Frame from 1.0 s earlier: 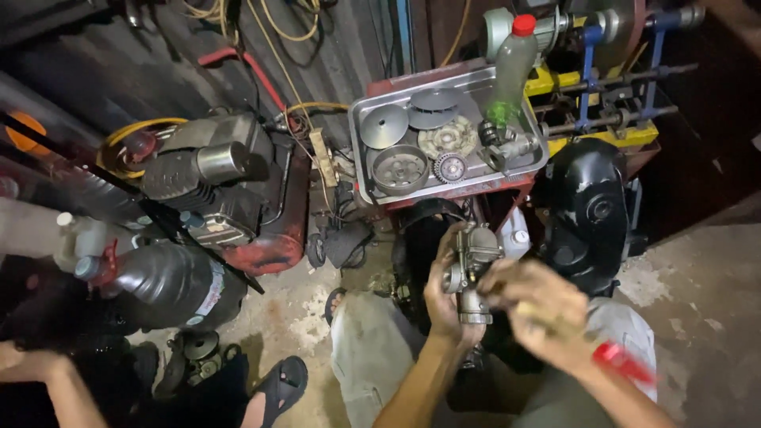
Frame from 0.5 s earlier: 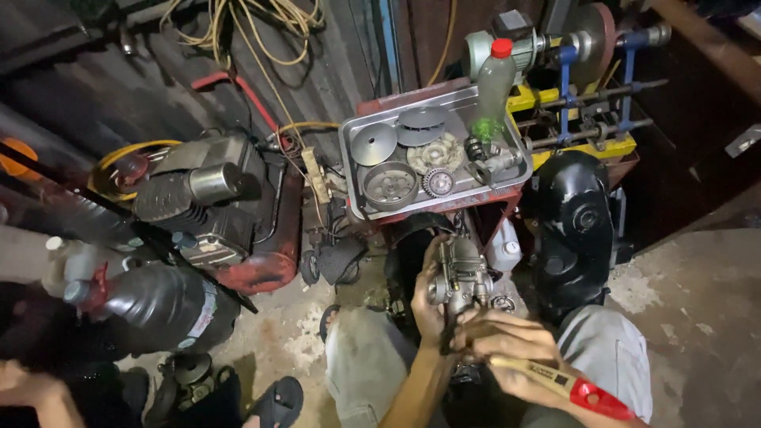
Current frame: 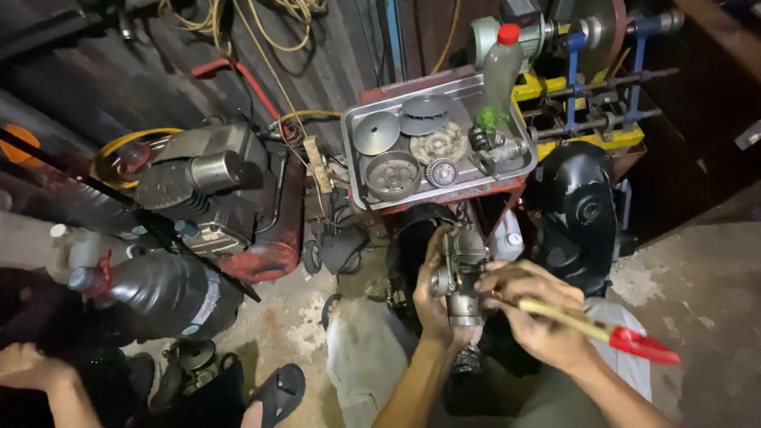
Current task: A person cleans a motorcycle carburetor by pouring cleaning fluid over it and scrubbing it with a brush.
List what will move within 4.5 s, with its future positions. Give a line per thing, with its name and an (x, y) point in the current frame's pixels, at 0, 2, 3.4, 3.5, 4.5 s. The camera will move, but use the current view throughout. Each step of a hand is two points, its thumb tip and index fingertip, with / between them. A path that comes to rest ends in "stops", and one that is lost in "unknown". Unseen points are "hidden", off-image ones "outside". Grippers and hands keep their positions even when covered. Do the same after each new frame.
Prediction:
wooden brush with red tip: (573, 320) (437, 219) (432, 225) (433, 221) (536, 177)
left hand: (435, 259)/(447, 225) (444, 263)/(471, 216) (434, 265)/(464, 220) (433, 263)/(464, 217) (425, 245)/(452, 211)

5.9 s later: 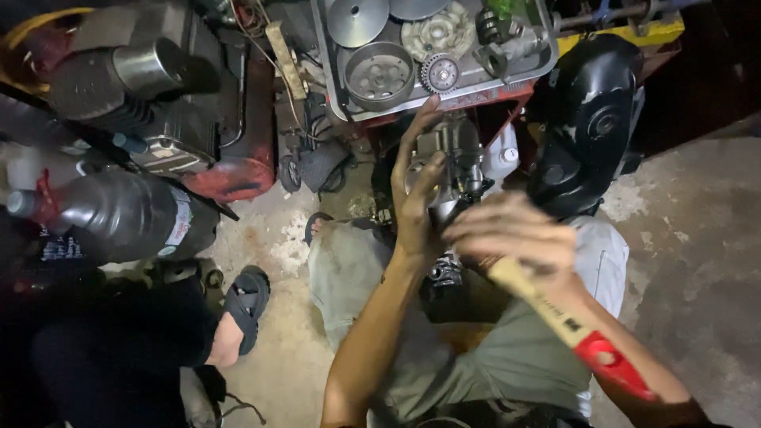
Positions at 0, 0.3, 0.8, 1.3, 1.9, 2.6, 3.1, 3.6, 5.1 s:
metal carburetor: (452, 169) (446, 172) (448, 178) (436, 173) (418, 179) (429, 186) (449, 180) (448, 191) (444, 190)
wooden brush with red tip: (549, 309) (540, 321) (574, 274) (509, 317) (547, 283) (581, 302) (544, 318) (530, 337) (584, 296)
left hand: (447, 159)/(442, 111) (433, 158)/(440, 115) (402, 153)/(437, 112) (385, 163)/(418, 114) (374, 176)/(393, 127) (382, 172)/(401, 129) (413, 189)/(435, 130) (431, 205)/(418, 111) (395, 175)/(448, 142)
right hand: (497, 270)/(460, 240) (498, 270)/(452, 248) (516, 247)/(481, 217) (471, 256)/(447, 231) (473, 230)/(474, 240) (498, 248)/(497, 237) (493, 277)/(462, 246) (487, 296)/(460, 277) (479, 245)/(476, 234)

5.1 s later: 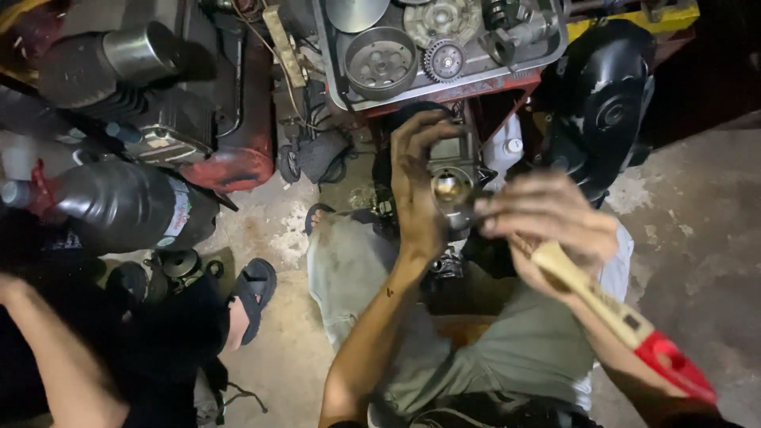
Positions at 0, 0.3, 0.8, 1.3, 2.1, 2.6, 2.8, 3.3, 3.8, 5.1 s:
metal carburetor: (452, 181) (463, 183) (461, 182) (460, 165) (502, 163) (461, 178) (455, 176) (457, 170) (460, 172) (429, 175)
wooden brush with red tip: (594, 295) (531, 298) (541, 299) (512, 266) (624, 232) (663, 215) (548, 283) (510, 300) (592, 264) (383, 125)
left hand: (402, 164)/(457, 131) (447, 179)/(468, 137) (425, 189)/(468, 138) (448, 203)/(434, 121) (472, 154)/(439, 106) (438, 138)/(448, 127) (433, 138)/(434, 121) (451, 135)/(436, 121) (453, 132)/(440, 122) (399, 140)/(420, 127)
right hand: (486, 239)/(483, 228) (479, 243)/(470, 225) (483, 255)/(464, 225) (459, 212)/(468, 198) (526, 171)/(533, 165) (545, 198)/(547, 177) (495, 252)/(485, 213) (489, 263)/(461, 231) (495, 231)/(506, 232) (470, 266)/(473, 265)

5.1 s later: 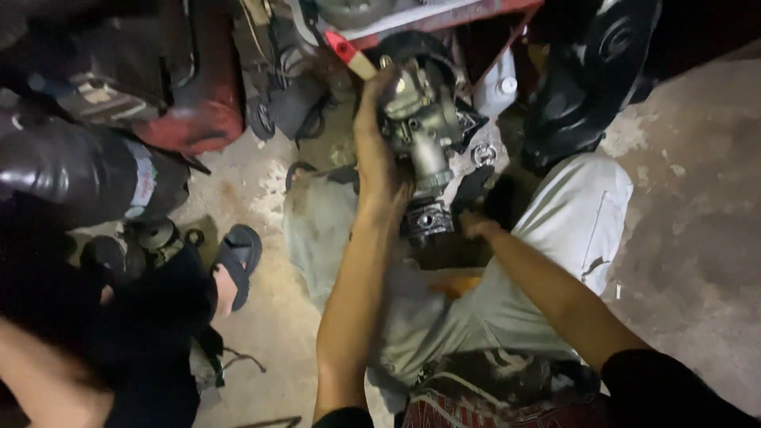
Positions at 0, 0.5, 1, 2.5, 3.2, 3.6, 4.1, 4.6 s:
metal carburetor: (416, 122) (430, 126) (439, 133) (417, 107) (424, 113) (419, 111) (411, 114) (443, 118)
wooden brush with red tip: (359, 64) (378, 64) (389, 70) (355, 68) (384, 56) (369, 46) (354, 60) (371, 47)
dark cleaning rag: (473, 190) (473, 190) (471, 195) (462, 150) (489, 121) (512, 119) (484, 161) (510, 126)
left hand: (379, 82)/(403, 65) (407, 70)/(418, 72) (417, 75)/(427, 79) (395, 77)/(404, 68) (385, 97)/(412, 65) (356, 94)/(399, 54) (356, 113)/(396, 55) (390, 112)/(425, 52)
right hand: (465, 220)/(468, 219) (467, 204)/(489, 189) (459, 207)/(467, 200) (482, 209)/(472, 188) (468, 155)/(473, 163) (515, 177)/(528, 159) (473, 209)/(470, 215) (452, 180)/(471, 149)

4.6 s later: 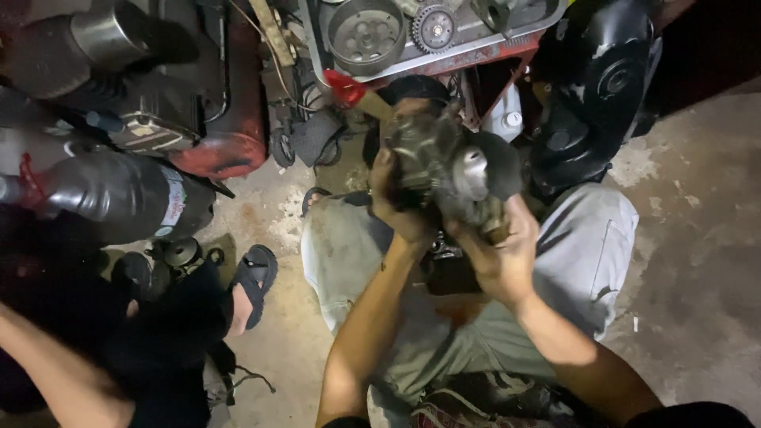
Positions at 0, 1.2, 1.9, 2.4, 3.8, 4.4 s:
metal carburetor: (438, 164) (413, 163) (420, 168) (417, 163) (399, 137) (414, 159)
wooden brush with red tip: (372, 105) (406, 86) (405, 88) (392, 95) (363, 118) (348, 118)
dark cleaning rag: (497, 172) (488, 149) (508, 169) (477, 200) (446, 157) (493, 184)
left hand: (389, 159)/(420, 107) (375, 139)/(396, 126) (376, 156)/(394, 137) (377, 162)/(394, 143) (403, 146)/(408, 127) (402, 136)/(394, 116)
right hand: (449, 218)/(466, 189) (488, 205)/(486, 185) (515, 219)/(514, 195) (481, 269)/(471, 243) (452, 206)/(443, 185) (488, 220)/(483, 194)

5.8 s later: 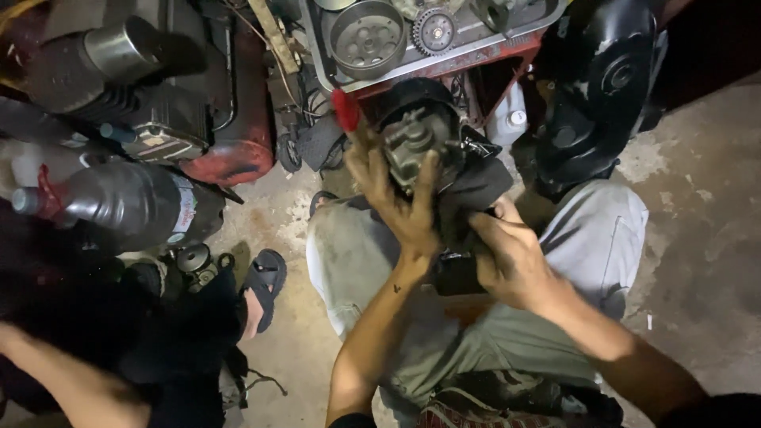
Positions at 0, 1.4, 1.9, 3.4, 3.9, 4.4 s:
metal carburetor: (422, 149) (435, 155) (441, 163) (423, 172) (421, 152) (416, 159)
wooden brush with red tip: (357, 131) (368, 123) (382, 124) (502, 88) (511, 288) (552, 282)
dark cleaning rag: (476, 196) (493, 182) (511, 206) (482, 246) hidden hidden
left hand: (438, 152)/(406, 134) (440, 149)/(407, 127) (427, 160)/(398, 135) (379, 136)/(408, 119) (377, 134)/(396, 126) (392, 138)/(409, 122)
right hand: (479, 236)/(457, 212) (484, 207)/(479, 191) (480, 232)/(481, 228) (501, 145)/(493, 123) (481, 273)/(460, 237) (470, 237)/(462, 212)

